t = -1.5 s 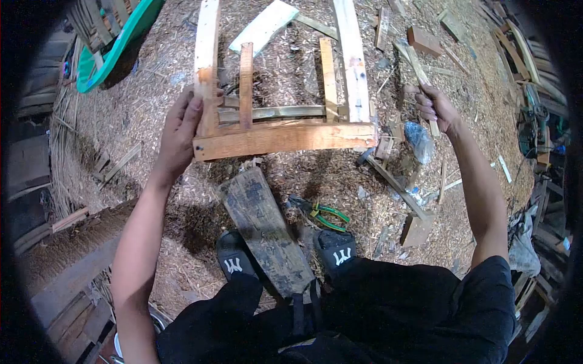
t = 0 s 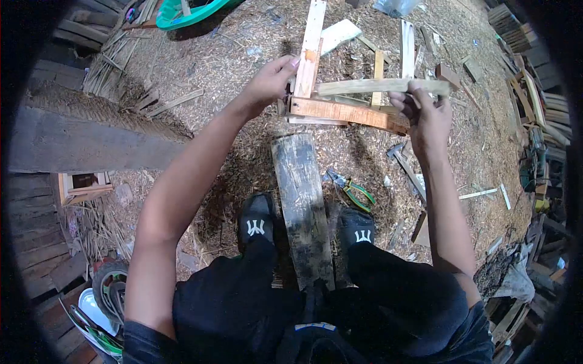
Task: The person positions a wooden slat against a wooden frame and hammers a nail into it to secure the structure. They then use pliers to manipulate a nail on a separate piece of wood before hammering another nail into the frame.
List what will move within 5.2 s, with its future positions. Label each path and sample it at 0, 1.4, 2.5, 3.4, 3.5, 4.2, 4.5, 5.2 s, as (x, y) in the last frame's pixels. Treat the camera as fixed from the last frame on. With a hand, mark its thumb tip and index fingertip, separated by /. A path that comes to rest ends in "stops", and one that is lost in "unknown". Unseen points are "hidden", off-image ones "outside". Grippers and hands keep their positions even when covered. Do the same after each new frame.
wooden chair frame: (351, 77) (358, 82) (356, 98) (353, 95) (354, 94) (353, 88) stops
pale curved wooden slat: (383, 86) (347, 93) (345, 120) (338, 123) (339, 123) (344, 111) (345, 105) (346, 106)
left hand: (297, 61)/(304, 65) (303, 83)/(298, 66) (300, 111)/(297, 83) (301, 113)/(300, 82) (301, 113)/(300, 83) (302, 100)/(300, 73) (301, 95)/(300, 72) (302, 95)/(298, 65)
right hand: (416, 83)/(419, 78) (409, 113)/(410, 101) (403, 134)/(409, 102) (396, 113)/(403, 96) (396, 112)/(403, 95) (402, 117)/(402, 99) (402, 112)/(402, 96) (403, 108)/(400, 96)

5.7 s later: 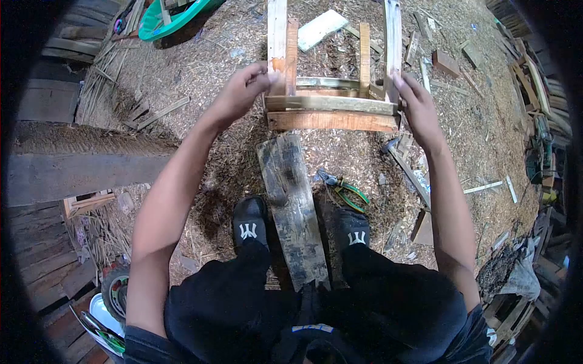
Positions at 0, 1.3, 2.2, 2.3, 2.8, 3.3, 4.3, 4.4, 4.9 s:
wooden chair frame: (332, 80) (336, 80) (338, 85) (338, 85) (334, 83) (333, 84) (365, 72) (364, 76) (366, 78)
pale curved wooden slat: (331, 104) (329, 124) (326, 142) stops
left hand: (275, 75)/(274, 62) (297, 74)/(299, 91) (256, 59)/(279, 64) (272, 41)/(273, 44) (311, 22)/(301, 29) (307, 23)/(297, 28) (329, 54)/(328, 53) (333, 58)/(330, 57) (305, 94)/(303, 80)
right hand: (395, 80)/(390, 73) (383, 97)/(379, 103) (420, 101)/(392, 84) (412, 75)/(400, 63) (369, 35)/(374, 37) (369, 37)/(374, 40) (401, 84)/(401, 85) (400, 89)/(401, 88) (410, 125)/(409, 113)

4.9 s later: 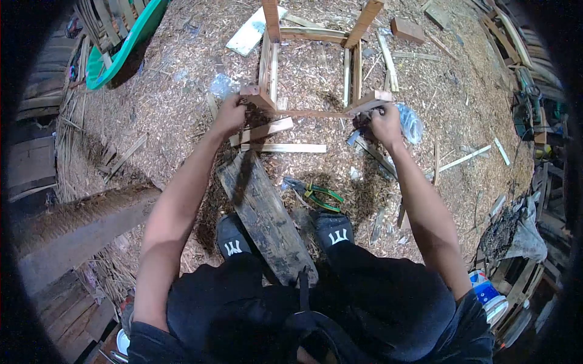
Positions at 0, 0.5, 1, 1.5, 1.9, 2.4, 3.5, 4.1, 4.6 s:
grayish curved wooden slat: hidden hidden hidden hidden hidden hidden hidden (482, 161) (468, 150)
left hand: (251, 105)/(249, 88) (261, 127)/(255, 100) (246, 139)/(241, 125) (220, 144)/(217, 136) (127, 177)/(119, 156) (47, 225)/(27, 181) (361, 49)/(375, 25) (329, 38)/(336, 24) (311, 39)/(322, 26)
right hand: (373, 110)/(370, 96) (356, 123)/(361, 106) (351, 142)/(350, 133) (375, 143)/(372, 135) (471, 128)/(470, 108) (550, 175)/(556, 145) (510, 227)/(514, 208) (492, 172)/(493, 164) (469, 155)/(468, 148)

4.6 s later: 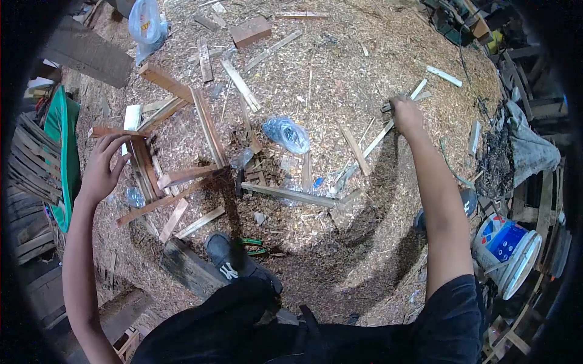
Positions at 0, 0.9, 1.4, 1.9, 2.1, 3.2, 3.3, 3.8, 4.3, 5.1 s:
wooden chair frame: (173, 146) (173, 146) (173, 146) (177, 154) (196, 148) (170, 156) stops
grayish curved wooden slat: (392, 106) (320, 78) (213, 171) (208, 149) (224, 109) (135, 144) (99, 162) (132, 183) (136, 194) (147, 187)
left hand: (124, 157)/(125, 138) (104, 172)/(100, 153) (137, 224)/(125, 210) (117, 198)/(125, 189) (116, 180)/(134, 178) (104, 198)/(113, 188) (106, 198)/(114, 186) (105, 201)/(111, 185) (104, 203)/(113, 188) (106, 214)/(114, 188)
right hand: (398, 110)/(392, 102) (322, 59)/(323, 56) (205, 188)/(202, 165) (178, 136)/(190, 135) (194, 109)/(209, 120) (88, 81)/(112, 65) (50, 109)/(73, 74) (131, 149)/(143, 141) (143, 165)/(150, 154) (167, 165)/(169, 151)

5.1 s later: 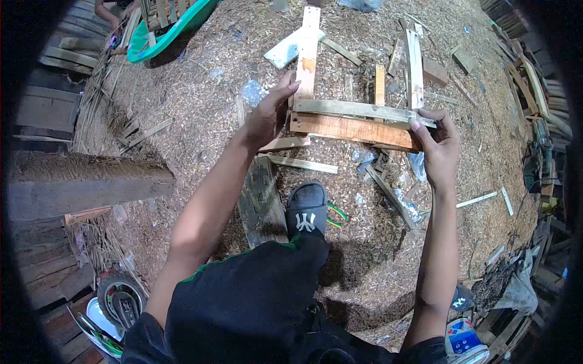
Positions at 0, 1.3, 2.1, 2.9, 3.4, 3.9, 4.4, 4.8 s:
grayish curved wooden slat: (364, 110) (355, 100) (353, 105) stops
right hand: (412, 121)/(419, 116) (410, 122)/(408, 104) (410, 129)/(409, 110) (413, 127)/(429, 101) (424, 124)/(427, 112) (431, 124)/(432, 111) (426, 126)/(429, 113) (425, 126)/(429, 114)

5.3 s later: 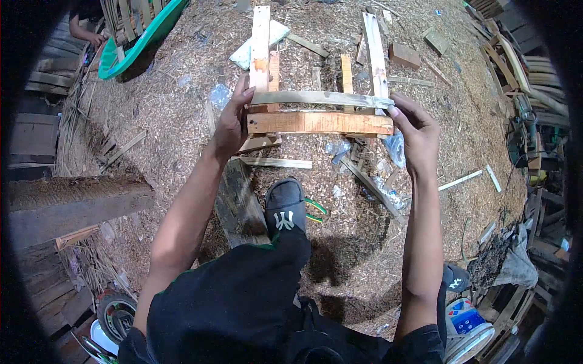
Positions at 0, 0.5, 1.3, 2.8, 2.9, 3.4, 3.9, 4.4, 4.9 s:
left hand: (251, 89)/(262, 71) (244, 97)/(251, 74) (248, 89)/(259, 71) (246, 84)/(255, 64) (245, 87)/(255, 70) (248, 86)/(259, 85) (249, 80)/(261, 81) (250, 82)/(258, 85) (252, 84)/(250, 69)

